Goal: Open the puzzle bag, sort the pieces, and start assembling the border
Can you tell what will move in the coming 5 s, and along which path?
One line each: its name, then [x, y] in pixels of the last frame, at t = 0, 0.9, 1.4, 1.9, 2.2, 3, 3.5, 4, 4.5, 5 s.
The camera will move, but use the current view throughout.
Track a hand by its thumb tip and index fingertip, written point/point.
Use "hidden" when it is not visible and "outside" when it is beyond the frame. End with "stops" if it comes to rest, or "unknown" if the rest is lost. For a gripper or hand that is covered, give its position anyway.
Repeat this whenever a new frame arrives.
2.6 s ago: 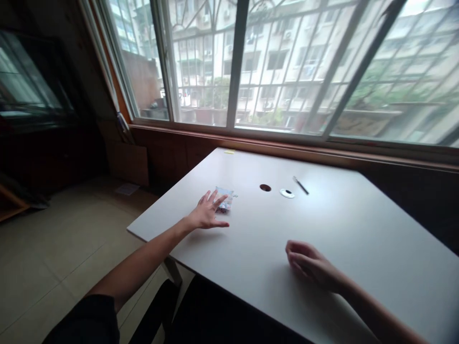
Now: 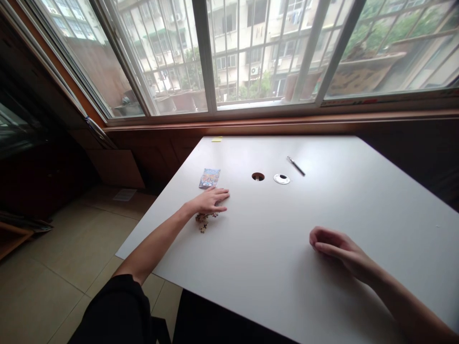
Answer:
pile of puzzle pieces: [204, 220] [214, 210] [209, 211] [209, 211] [215, 211] [205, 207] [216, 210] [207, 207] [213, 209] [204, 207]
left hand: [225, 210]/[231, 196] [219, 210]/[219, 205] [206, 195]/[208, 194] [210, 203]/[212, 194] [218, 216]/[220, 206] [200, 196]/[207, 188] [221, 218]/[223, 206] [204, 192]/[205, 189] [219, 216]/[221, 202] [209, 190]/[212, 185]

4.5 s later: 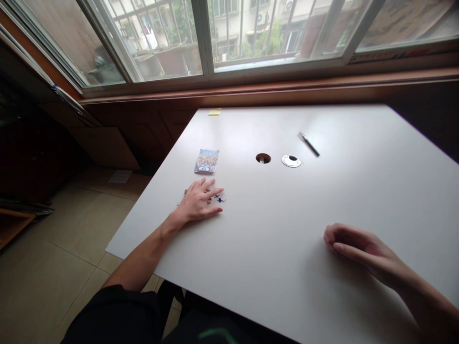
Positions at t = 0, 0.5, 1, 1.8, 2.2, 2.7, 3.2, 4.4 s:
puzzle picture card: [207, 161] [209, 160] [205, 150] [212, 168] [208, 167] stops
pile of puzzle pieces: [211, 198] [201, 196] [201, 196] [201, 196] [204, 194] [205, 193] [193, 194] [193, 194]
left hand: [218, 206]/[220, 190] [206, 176]/[208, 170] [199, 154]/[201, 156] [199, 173]/[209, 168] [204, 200]/[202, 186] [206, 197]/[210, 186] [214, 211]/[224, 201] [261, 250]/[261, 212]
right hand: [334, 245]/[332, 246] [335, 244]/[332, 246] [334, 244]/[333, 246] [334, 242]/[332, 247] [334, 242]/[332, 246] [333, 241]/[331, 246] [330, 241]/[329, 246] [277, 250]/[283, 218]

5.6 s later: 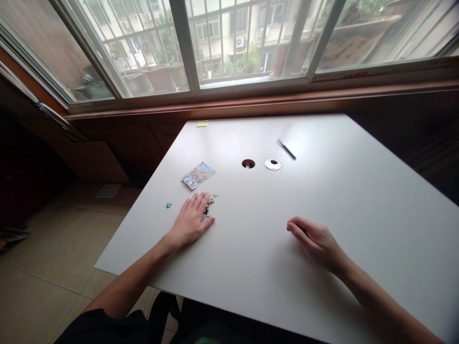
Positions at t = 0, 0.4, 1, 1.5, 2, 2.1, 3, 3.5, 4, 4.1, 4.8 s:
pile of puzzle pieces: [207, 205] [250, 213] [239, 215] [254, 210] [255, 210] [255, 209] [250, 207] [252, 208] [245, 206] [245, 206] [243, 203]
left hand: [210, 217]/[206, 197] [255, 231]/[252, 202] [228, 233]/[220, 202] [248, 216]/[252, 210] [243, 210]/[249, 204] [248, 213]/[250, 210] [252, 231]/[252, 231] [249, 223]/[248, 225] [241, 209]/[244, 211] [241, 209]/[245, 211] [245, 230]/[258, 236]
right hand: [291, 228]/[293, 236] [272, 225]/[268, 218] [257, 218]/[251, 214] [268, 215]/[265, 216] [270, 215]/[268, 212] [270, 215]/[270, 212] [268, 219]/[269, 219] [266, 218]/[263, 213] [264, 214]/[262, 217] [265, 213]/[262, 215] [270, 216]/[267, 214]

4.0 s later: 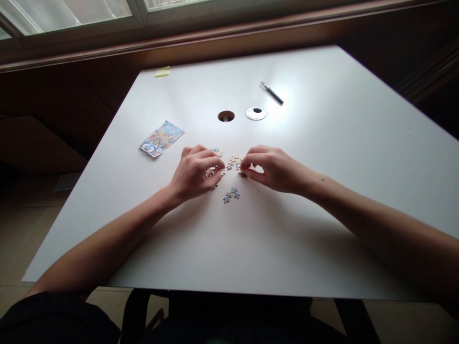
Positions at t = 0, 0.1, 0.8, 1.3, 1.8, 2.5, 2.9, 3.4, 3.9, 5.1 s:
pile of puzzle pieces: [224, 165] [224, 165] [221, 162] [219, 167] [215, 170] [219, 162] stops
light blue puzzle piece: hidden hidden hidden hidden [244, 176] [285, 158] stops
dark puzzle piece: hidden hidden hidden hidden hidden hidden hidden [244, 179] [277, 158] [272, 163]
left hand: [218, 169]/[222, 171] [219, 169]/[224, 171] [226, 194]/[242, 197] [210, 174]/[215, 183] [206, 170]/[213, 177] [227, 195]/[250, 190] [228, 194]/[248, 194] [219, 173]/[228, 180] [228, 193]/[243, 193] [219, 172]/[226, 178]
right hand: [247, 170]/[245, 174] [249, 168]/[245, 171] [256, 171]/[252, 170] [249, 175]/[246, 178] [253, 174]/[248, 176] [286, 158]/[287, 159] [276, 160]/[272, 162] [257, 178]/[259, 185] [282, 156]/[284, 160] [286, 163]/[283, 166]

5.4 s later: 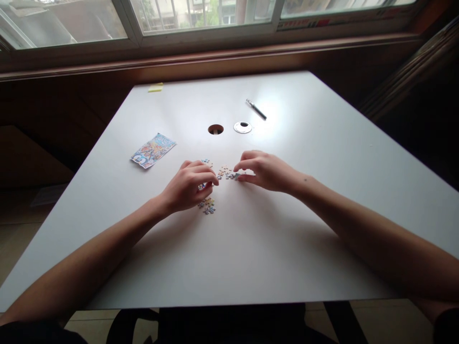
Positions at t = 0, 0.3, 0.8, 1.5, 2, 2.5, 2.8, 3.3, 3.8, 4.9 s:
teal puzzle piece: [236, 176] [238, 179] [260, 160] [255, 162] [250, 163] stops
red puzzle piece: hidden hidden hidden [237, 178] [222, 205] stops
blue-green puzzle piece: hidden hidden hidden hidden hidden hidden [241, 173] [232, 195] [228, 208] [228, 217]
left hand: [210, 183]/[216, 187] [209, 182]/[216, 188] [209, 185]/[216, 189] [209, 183]/[216, 187] [202, 171]/[209, 174] [181, 197]/[190, 201] [181, 197]/[190, 201] [183, 199]/[192, 203] [188, 217]/[205, 217] [181, 190]/[184, 191]
right hand: [240, 178]/[236, 175] [243, 178]/[244, 179] [262, 160]/[263, 161] [241, 177]/[240, 180] [225, 199]/[229, 202] [244, 174]/[243, 176] [245, 173]/[243, 177] [235, 190]/[232, 192] [230, 202]/[232, 207] [231, 199]/[234, 204]

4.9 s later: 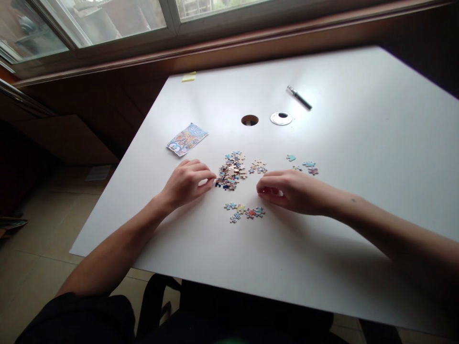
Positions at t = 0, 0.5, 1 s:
dark puzzle piece: [217, 182] [221, 209] [221, 208]
left hand: [213, 179]/[216, 181] [216, 205]/[209, 208] [214, 186]/[217, 188]

